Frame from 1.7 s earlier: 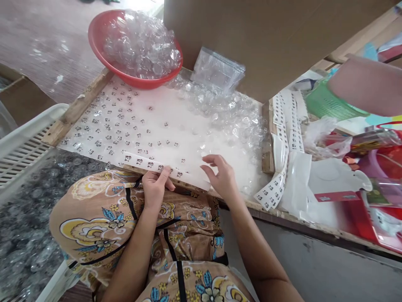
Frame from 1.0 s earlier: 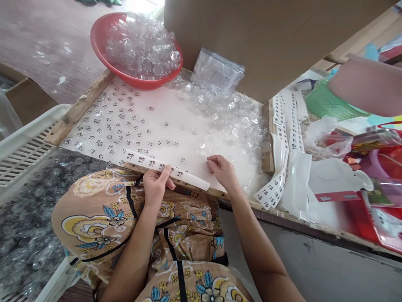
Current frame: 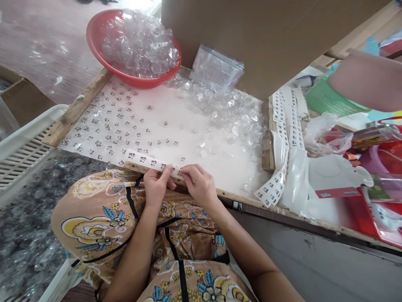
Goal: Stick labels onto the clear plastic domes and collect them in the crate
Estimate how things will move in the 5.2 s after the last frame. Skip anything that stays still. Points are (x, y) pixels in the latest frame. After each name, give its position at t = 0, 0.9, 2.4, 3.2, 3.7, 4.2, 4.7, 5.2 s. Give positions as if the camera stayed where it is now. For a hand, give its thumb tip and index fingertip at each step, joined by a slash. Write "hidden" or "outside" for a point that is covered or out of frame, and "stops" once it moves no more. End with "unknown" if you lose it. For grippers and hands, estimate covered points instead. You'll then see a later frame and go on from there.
clear plastic dome: hidden (206, 169) (182, 167) (219, 164) (197, 165) (197, 165) (197, 165) hidden
clear plastic dome: hidden hidden hidden hidden hidden (218, 161) (222, 162) (173, 164)
right hand: (183, 174)/(179, 176) (207, 166)/(208, 168) (186, 167)/(185, 169) (220, 162)/(223, 164) (204, 160)/(208, 159) (219, 162)/(216, 163) (219, 160)/(222, 161) (181, 165)/(175, 165)

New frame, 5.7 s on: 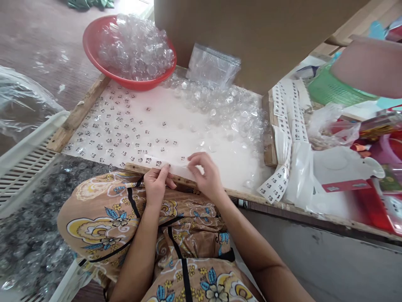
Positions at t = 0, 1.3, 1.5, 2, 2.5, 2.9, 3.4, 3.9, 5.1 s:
clear plastic dome: (189, 160) (195, 171) stops
right hand: (193, 163)/(192, 165) (202, 157)/(204, 154) (200, 156)/(201, 148) (200, 156)/(197, 149) (206, 155)/(203, 153) (212, 155)/(212, 152) (222, 155)/(221, 156) (212, 151)/(214, 146) (223, 151)/(219, 149)

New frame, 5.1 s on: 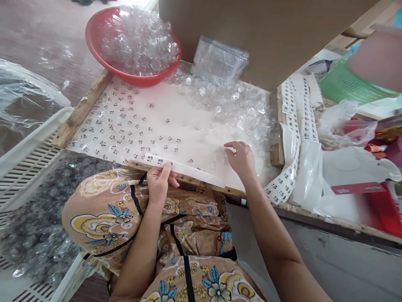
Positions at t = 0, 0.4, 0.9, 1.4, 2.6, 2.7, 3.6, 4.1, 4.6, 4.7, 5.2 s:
white label strip: (183, 169) (168, 164) (169, 165) (188, 174) (189, 174) (188, 174) (187, 174) (187, 176) (187, 180) (191, 182) (180, 177)
clear plastic dome: (226, 149) (169, 160) (172, 164) (204, 151) (203, 151) (203, 152) (194, 151) (189, 151) stops
left hand: (170, 163)/(173, 174) (170, 163)/(174, 174) (163, 162)/(173, 175) (163, 162)/(173, 177) (163, 161)/(173, 177) (163, 161)/(173, 177) (163, 161)/(172, 177) (169, 164)/(175, 180) (180, 168)/(177, 179) stops
right hand: (228, 149)/(224, 147) (172, 163)/(170, 162) (175, 166)/(173, 170) (208, 150)/(210, 151) (206, 151)/(207, 152) (206, 152)/(207, 152) (199, 151)/(198, 148) (186, 178)/(187, 176) (174, 164)/(172, 165) (179, 163)/(176, 165) (184, 172)/(181, 175)

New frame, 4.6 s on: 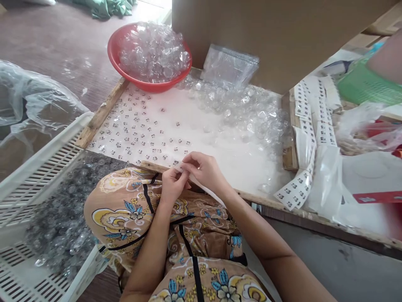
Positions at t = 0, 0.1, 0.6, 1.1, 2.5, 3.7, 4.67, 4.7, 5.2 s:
white label strip: (196, 180) (200, 182) (190, 177) (203, 187) (203, 188) (202, 189) (206, 189) stops
clear plastic dome: hidden hidden (189, 171) (226, 167) (235, 170) (238, 169) hidden hidden hidden
clear plastic dome: hidden hidden hidden hidden hidden hidden (215, 159) (221, 159) (233, 174)
left hand: (189, 168)/(186, 179) (187, 168)/(185, 171) (187, 166)/(184, 174) (186, 166)/(184, 172) (187, 166)/(185, 172) (187, 166)/(184, 173) (192, 170)/(189, 174) stops
right hand: (184, 164)/(182, 166) (188, 164)/(186, 165) (193, 173)/(191, 175) (229, 164)/(230, 167) (236, 169)/(239, 167) (238, 169)/(238, 169) (216, 160)/(218, 163) (223, 159)/(224, 162) (234, 171)/(236, 175)

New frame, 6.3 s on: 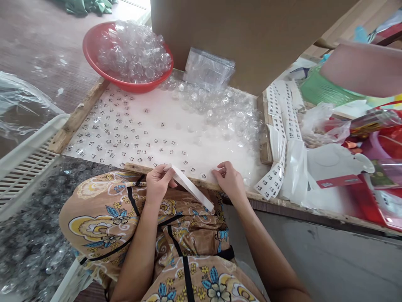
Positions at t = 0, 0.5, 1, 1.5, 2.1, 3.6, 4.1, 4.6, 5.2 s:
white label strip: (191, 186) (177, 192) (181, 191) (185, 179) (183, 188) (134, 168) (135, 168) (137, 168) (144, 166)
clear plastic dome: (215, 171) (194, 165) hidden hidden hidden hidden hidden hidden hidden
clear plastic dome: hidden hidden hidden hidden hidden (230, 157) (217, 166) stops
clear plastic dome: hidden hidden hidden hidden hidden hidden (222, 149) (213, 159) (190, 166)
left hand: (176, 169)/(175, 172) (152, 171)/(151, 180) (158, 173)/(157, 181) (182, 177)/(176, 163) (186, 182)/(185, 176) (174, 168)/(175, 178) (174, 168)/(175, 178) (174, 168)/(175, 176) (171, 168)/(174, 176)
right hand: (215, 171)/(217, 169) (198, 165)/(195, 164) (182, 182)/(179, 175) (182, 165)/(189, 166) (200, 169)/(197, 167) (204, 160)/(205, 161) (211, 153)/(211, 154) (207, 162)/(206, 159) (182, 170)/(180, 171)

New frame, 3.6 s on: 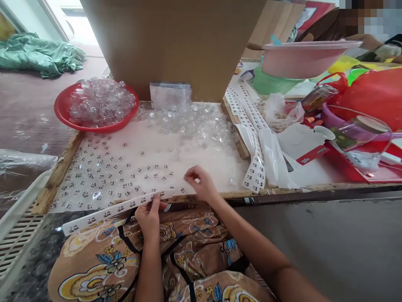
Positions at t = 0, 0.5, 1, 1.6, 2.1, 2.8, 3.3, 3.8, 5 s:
white label strip: (119, 208) (120, 207) (123, 207) (129, 202) (132, 201) (133, 200) (132, 199) (138, 199) (143, 196)
clear plastic dome: (185, 178) (176, 190) (176, 190) (176, 190) (176, 190) hidden hidden hidden hidden
clear plastic dome: hidden (190, 168) (184, 179) (163, 193) (192, 162) (186, 181) (186, 181) hidden hidden
right hand: (185, 178)/(186, 178) (193, 168)/(194, 168) (192, 177)/(190, 174) (168, 194)/(166, 196) (197, 158)/(200, 159) (197, 170)/(197, 166) (163, 195)/(160, 196) (173, 176)/(175, 178) (181, 170)/(181, 166)

